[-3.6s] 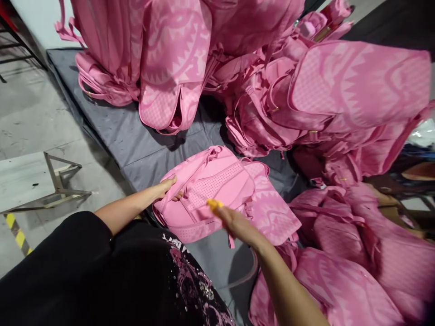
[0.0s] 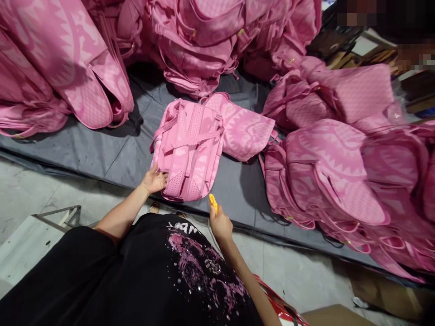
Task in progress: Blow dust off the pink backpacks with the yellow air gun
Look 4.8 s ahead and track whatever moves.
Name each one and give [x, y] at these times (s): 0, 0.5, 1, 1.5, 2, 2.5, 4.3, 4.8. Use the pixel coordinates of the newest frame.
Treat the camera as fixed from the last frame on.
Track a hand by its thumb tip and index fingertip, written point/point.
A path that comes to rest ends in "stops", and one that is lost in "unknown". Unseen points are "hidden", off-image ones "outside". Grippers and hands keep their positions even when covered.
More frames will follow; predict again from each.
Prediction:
yellow air gun: [203, 195] [206, 192] [201, 214] [193, 201] [224, 210] [217, 197] [186, 171] [218, 168]
pink patterned backpack: [188, 150] [173, 134] [170, 144] [170, 144] [198, 139] [188, 158] [197, 142] [185, 138]
left hand: [158, 161]/[170, 167] [147, 156]/[164, 160] [149, 156]/[162, 159] [177, 186]/[185, 170] [199, 140]/[189, 119] [184, 201]/[184, 196] [198, 132]/[188, 141] [178, 129]/[171, 138]

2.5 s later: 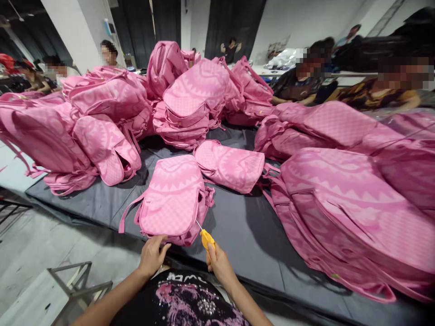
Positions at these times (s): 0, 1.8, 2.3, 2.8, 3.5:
yellow air gun: [207, 240] [178, 214] [208, 208] [202, 213] [192, 221]
pink patterned backpack: [173, 199] [174, 185] [167, 183] [171, 182] [176, 181]
left hand: [169, 244]/[171, 238] [173, 177]/[170, 184] [162, 177]/[157, 184] [170, 174]/[165, 181] [175, 174]/[168, 179]
right hand: [208, 241]/[203, 246] [179, 218]/[183, 219] [200, 204]/[207, 211] unknown

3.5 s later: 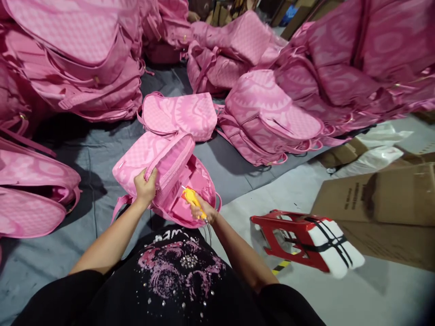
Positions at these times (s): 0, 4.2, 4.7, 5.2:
yellow air gun: [191, 197] hidden hidden [264, 167]
pink patterned backpack: [163, 177] [308, 93] stops
pink patterned backpack: [179, 114] [179, 114] [183, 124] [201, 130]
left hand: [156, 169]/[151, 181] [290, 112]/[269, 101] [191, 144]/[183, 124] [207, 114]/[198, 122]

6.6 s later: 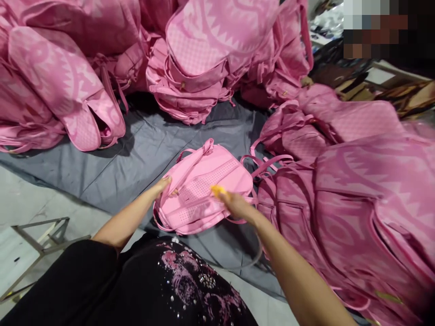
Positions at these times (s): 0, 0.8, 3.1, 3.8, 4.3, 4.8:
yellow air gun: [218, 191] [256, 215] [207, 256] [199, 262] [193, 268] [189, 268]
pink patterned backpack: [203, 188] [205, 188] [211, 188] [214, 193] [221, 192] [217, 190]
left hand: [173, 174]/[176, 183] [196, 220]/[202, 207] [183, 178]/[193, 191] [189, 213]/[192, 198] [196, 211]/[206, 208] [189, 238]/[190, 234]
right hand: [225, 183]/[225, 192] [259, 210]/[262, 219] [203, 261]/[205, 264] unknown

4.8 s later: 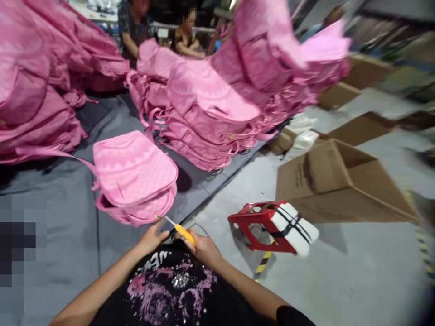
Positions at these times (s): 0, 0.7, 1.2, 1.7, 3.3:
yellow air gun: [184, 235] [176, 206] [176, 188] [176, 173] [197, 196]
pink patterned backpack: [135, 176] [135, 182] [147, 181] [133, 183] [137, 181]
left hand: [164, 222]/[165, 218] [134, 188]/[142, 181] [158, 190]/[158, 188] [142, 190]/[141, 193] [149, 188]/[147, 187]
right hand: [185, 240]/[184, 234] [174, 208]/[174, 212] unknown

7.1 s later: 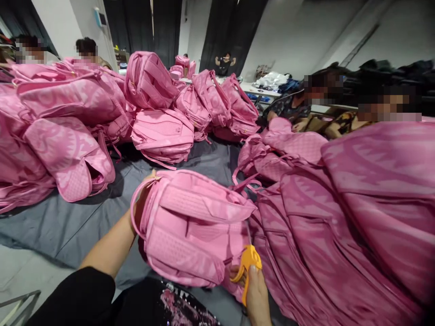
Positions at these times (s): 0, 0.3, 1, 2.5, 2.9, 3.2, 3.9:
yellow air gun: [249, 263] [246, 282] [212, 211] [240, 252] [233, 292] [195, 311] [192, 280]
pink patterned backpack: [196, 226] [175, 242] [170, 219] [183, 222] [182, 221] [180, 219] [184, 215]
right hand: [251, 262]/[240, 261] [245, 287]/[233, 290] [209, 211]/[209, 218] [243, 248]/[250, 260] [231, 295]/[235, 307] [192, 321]/outside [188, 287]/[195, 294]

